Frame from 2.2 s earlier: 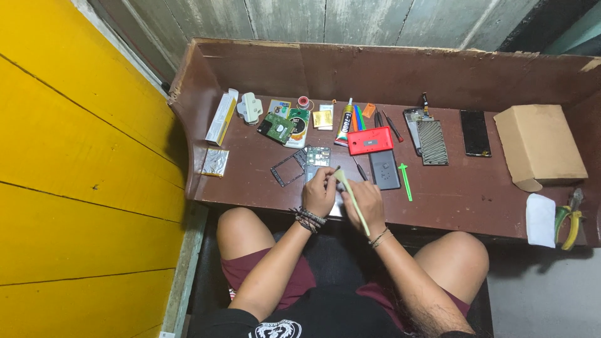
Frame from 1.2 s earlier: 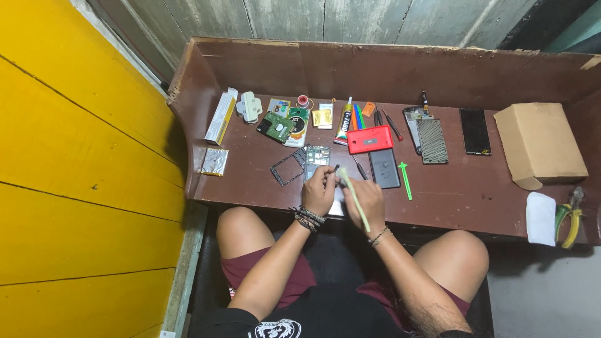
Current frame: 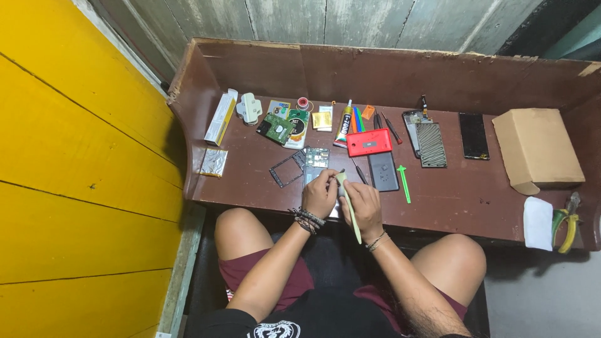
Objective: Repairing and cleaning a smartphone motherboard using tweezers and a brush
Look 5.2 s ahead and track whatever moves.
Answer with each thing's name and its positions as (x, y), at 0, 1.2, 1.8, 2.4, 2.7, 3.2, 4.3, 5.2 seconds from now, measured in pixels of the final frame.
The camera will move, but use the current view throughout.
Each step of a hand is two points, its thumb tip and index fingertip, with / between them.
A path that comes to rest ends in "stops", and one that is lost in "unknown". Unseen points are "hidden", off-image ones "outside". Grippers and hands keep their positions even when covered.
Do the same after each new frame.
left hand: (332, 180)/(336, 176) (331, 182)/(339, 172) (330, 178)/(335, 166) (330, 179)/(336, 166) (330, 178)/(335, 165) (329, 180)/(333, 162) (326, 177)/(337, 167) (329, 175)/(331, 174)

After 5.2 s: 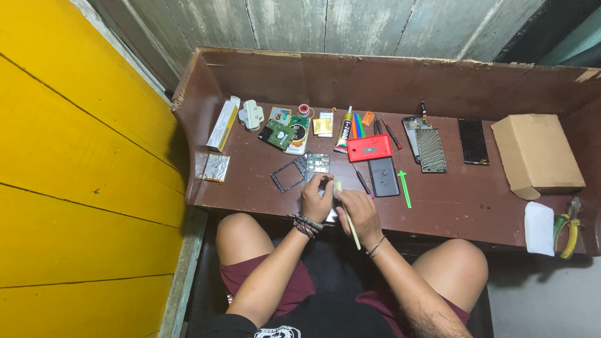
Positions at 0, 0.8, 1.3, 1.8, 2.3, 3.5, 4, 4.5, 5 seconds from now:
pale green cleaning brush: (348, 216) (357, 206) (357, 206) (354, 210) (359, 204) (352, 210) (359, 208) (363, 201) (383, 188)
small green circuit board strip: hidden (341, 191) (344, 195) (340, 186) (334, 179) (336, 181) (339, 181) (343, 188) (343, 182)
left hand: (329, 181)/(331, 179) (343, 192)/(346, 189) (345, 193)/(341, 195) (337, 184)/(342, 186) (326, 180)/(333, 180) (331, 182)/(337, 182) (332, 182)/(337, 184) (340, 187)/(342, 193) (335, 182)/(339, 187)
right hand: (338, 206)/(337, 192) (347, 194)/(346, 186) (351, 194)/(349, 192) (344, 199)/(346, 182) (352, 194)/(355, 177) (344, 198)/(344, 183) (352, 196)/(355, 180) (353, 190)/(357, 177) (371, 178)/(373, 166)

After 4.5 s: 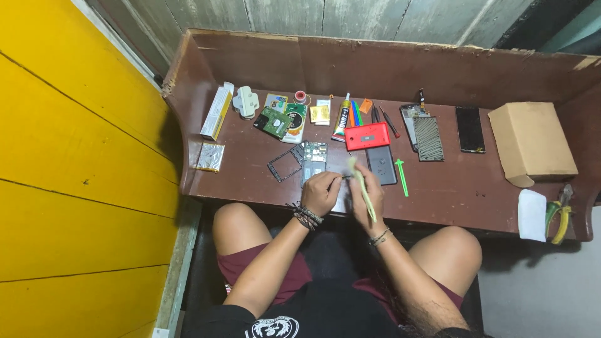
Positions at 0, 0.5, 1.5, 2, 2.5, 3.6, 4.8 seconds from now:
pale green cleaning brush: (363, 190) (384, 177) (431, 173) (429, 177) (424, 184) (380, 193) (357, 199)
small green circuit board strip: (344, 177) (344, 171) (368, 159) (373, 166) (359, 153) (341, 167) (343, 172)
left hand: (340, 175)/(342, 181) (336, 170)/(340, 176) (357, 156)/(365, 166) (360, 163)/(367, 174) (347, 150)/(359, 160) (334, 169)/(341, 165) (332, 174)/(341, 176)
right hand: (354, 179)/(357, 166) (372, 166)/(375, 154) (412, 153)/(402, 152) (409, 156)/(401, 155) (402, 164)/(395, 160) (365, 182)/(362, 177) (346, 191)/(338, 184)

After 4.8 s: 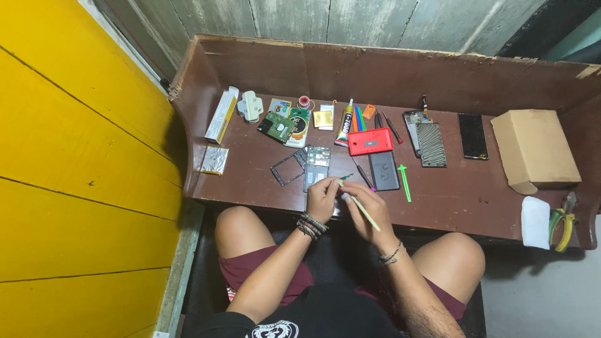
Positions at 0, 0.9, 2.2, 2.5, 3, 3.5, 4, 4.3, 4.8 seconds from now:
pale green cleaning brush: (359, 205) (362, 202) (374, 202) (369, 203) (372, 205) (373, 208) (377, 208) stops
small green circuit board strip: (345, 177) (345, 180) (347, 181) (346, 182) (345, 178) (345, 178) (354, 183) (355, 185) (349, 186)
left hand: (334, 180)/(343, 181) (336, 179)/(345, 181) (337, 181)/(347, 187) (343, 186)/(348, 192) (339, 183)/(347, 185) (340, 182)/(349, 184) (351, 190)/(361, 188) (354, 194)/(363, 187) (353, 193)/(356, 191)
right hand: (348, 196)/(340, 190) (354, 195)/(346, 190) (362, 191)/(356, 185) (355, 193)/(350, 188) (360, 193)/(354, 189) (362, 195)/(355, 192) (356, 195)/(352, 196) (355, 198)/(351, 199) (356, 199)/(354, 202)

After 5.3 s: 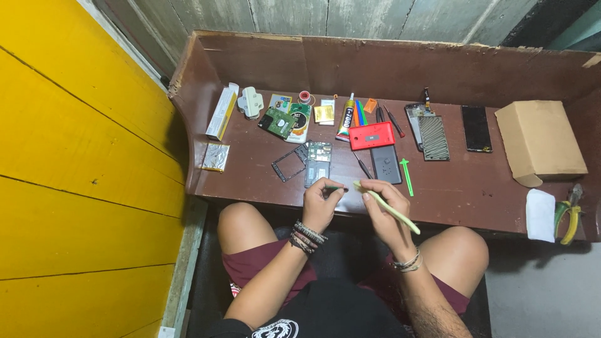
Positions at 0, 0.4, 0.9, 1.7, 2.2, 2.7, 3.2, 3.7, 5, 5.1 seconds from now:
pale green cleaning brush: (387, 207) (381, 210) (376, 213) (385, 205) (389, 206) (389, 204) (383, 210) (384, 210) (399, 207) (399, 208)
small green circuit board strip: (336, 190) (331, 187) (333, 190) (334, 190) (333, 194) (341, 196) (349, 204) (345, 201) (338, 195) (339, 193)
left hand: (342, 189)/(343, 187) (336, 186)/(338, 185) (339, 189)/(339, 187) (336, 188)/(339, 186) (338, 193)/(342, 191) (344, 196)/(347, 193) (353, 207)/(356, 203) (350, 203)/(354, 200) (339, 194)/(341, 197) (339, 192)/(343, 191)
right hand: (366, 191)/(361, 185) (362, 196)/(356, 191) (355, 200)/(346, 197) (366, 195)/(360, 190) (360, 198)/(355, 192) (367, 193)/(360, 189) (359, 201)/(356, 212) (354, 202)/(352, 209) (374, 193)/(370, 190) (372, 192)/(369, 190)

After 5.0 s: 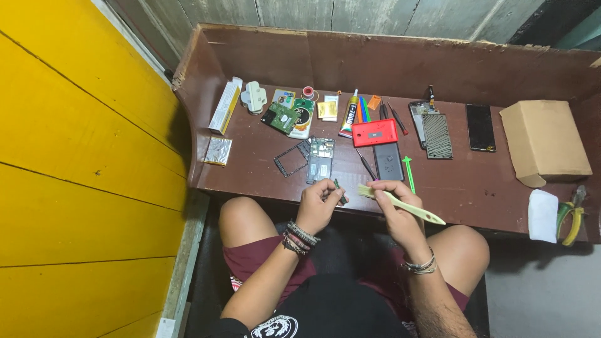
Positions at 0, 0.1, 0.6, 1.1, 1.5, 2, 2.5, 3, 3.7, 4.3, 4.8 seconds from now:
pale green cleaning brush: (401, 204) (401, 205) (390, 209) (384, 208) (387, 204) (392, 205) (387, 207) (396, 205) (390, 205) (393, 207) (385, 209)
small green circuit board strip: (340, 191) (341, 189) (345, 196) (343, 199) (343, 194) (345, 195) (345, 199) (347, 197) (348, 200) (345, 197) (343, 201)
left hand: (341, 190)/(343, 193) (341, 188)/(345, 186) (342, 197)/(348, 192) (342, 200)/(347, 194) stops
right hand: (376, 189)/(372, 187) (374, 188)/(371, 186) (364, 195)/(359, 189) (363, 198)/(357, 190) (367, 194)/(361, 186) (368, 193)/(362, 186) (363, 195)/(356, 190) (374, 189)/(369, 183) (368, 191)/(361, 186) (367, 195)/(360, 188) (360, 198)/(354, 193)

